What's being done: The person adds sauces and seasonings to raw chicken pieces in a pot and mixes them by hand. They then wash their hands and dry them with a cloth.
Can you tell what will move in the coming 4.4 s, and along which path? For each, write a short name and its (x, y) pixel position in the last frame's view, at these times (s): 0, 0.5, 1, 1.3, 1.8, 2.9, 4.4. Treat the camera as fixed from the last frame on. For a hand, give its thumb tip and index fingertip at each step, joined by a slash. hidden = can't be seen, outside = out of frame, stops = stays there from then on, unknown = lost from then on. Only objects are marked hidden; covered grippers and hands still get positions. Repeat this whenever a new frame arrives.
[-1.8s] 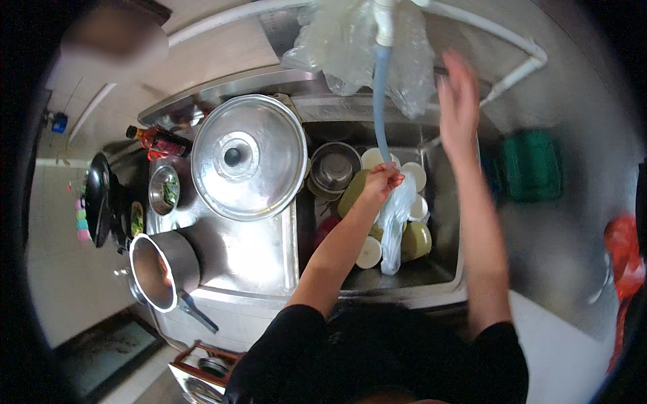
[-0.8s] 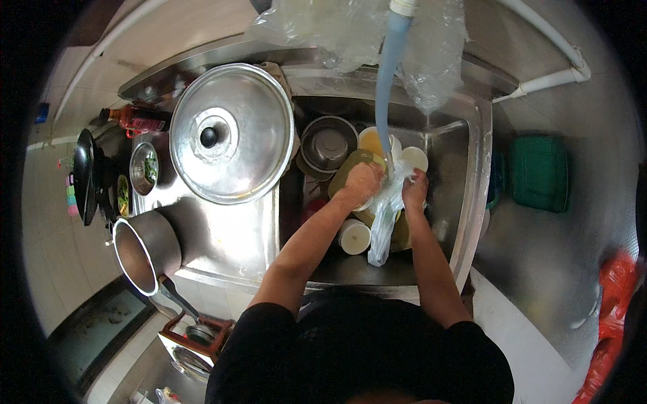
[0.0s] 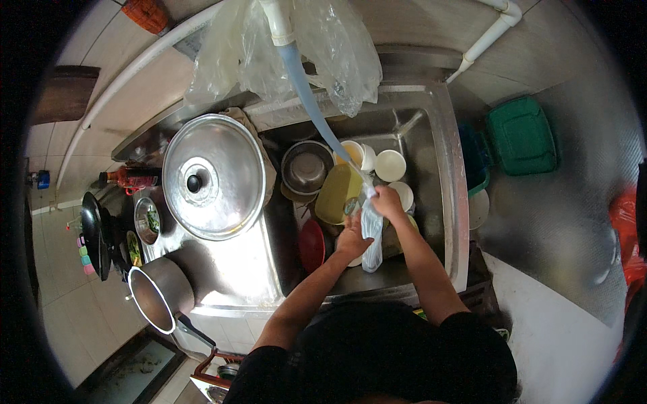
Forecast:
white plastic bag: (371, 224) (415, 215) (371, 229) (407, 212) (466, 152) hidden hidden
left hand: (373, 239)/(362, 211) (415, 222)/(413, 204) (367, 208)/(373, 201) (401, 213)/(409, 196) (379, 199)/(382, 194) (364, 188)/(361, 180) (279, 321)/(267, 313)
right hand: (373, 201)/(376, 195) (406, 224)/(413, 190) (382, 225)/(383, 197) (417, 210)/(417, 198) (480, 168)/(486, 142) (397, 183)/(393, 173) (400, 193)/(393, 172)

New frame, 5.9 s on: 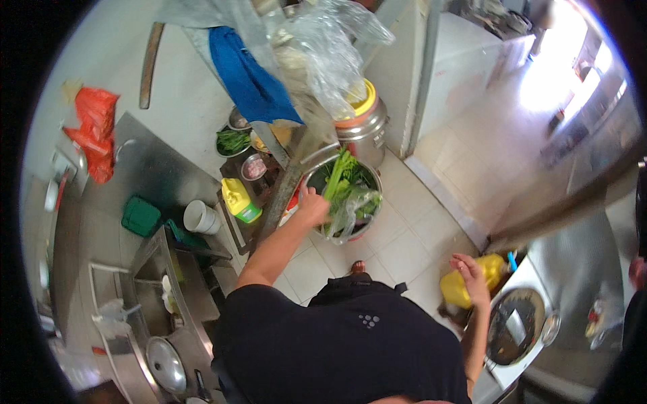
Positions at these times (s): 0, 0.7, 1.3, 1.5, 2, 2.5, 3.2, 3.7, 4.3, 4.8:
left hand: (342, 206)/(342, 206) (292, 123)/(287, 127) (255, 77)/(259, 80) (257, 82)/(259, 78) (235, 88)/(238, 78) (288, 234)/(286, 234) (486, 320)/(491, 312) (479, 286)/(481, 274) (285, 122)/(276, 129) (273, 118)/(266, 117)
right hand: (458, 275)/(459, 262) (344, 134)/(339, 125) (269, 73)/(259, 88) (264, 73)/(264, 89) (226, 97)/(229, 62) (407, 248)/(411, 244) (549, 344)/(563, 333) (543, 318)/(549, 306) (427, 227)/(415, 208) (322, 130)/(307, 124)

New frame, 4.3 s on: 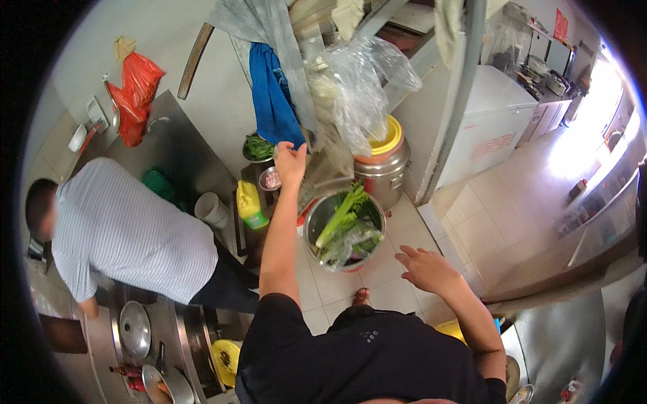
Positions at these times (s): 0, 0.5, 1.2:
left hand: (303, 146)/(294, 150) (290, 140)/(285, 137) (267, 110)/(273, 114)
right hand: (408, 276)/(401, 256) (332, 161)/(321, 153) (292, 134)/(294, 130)

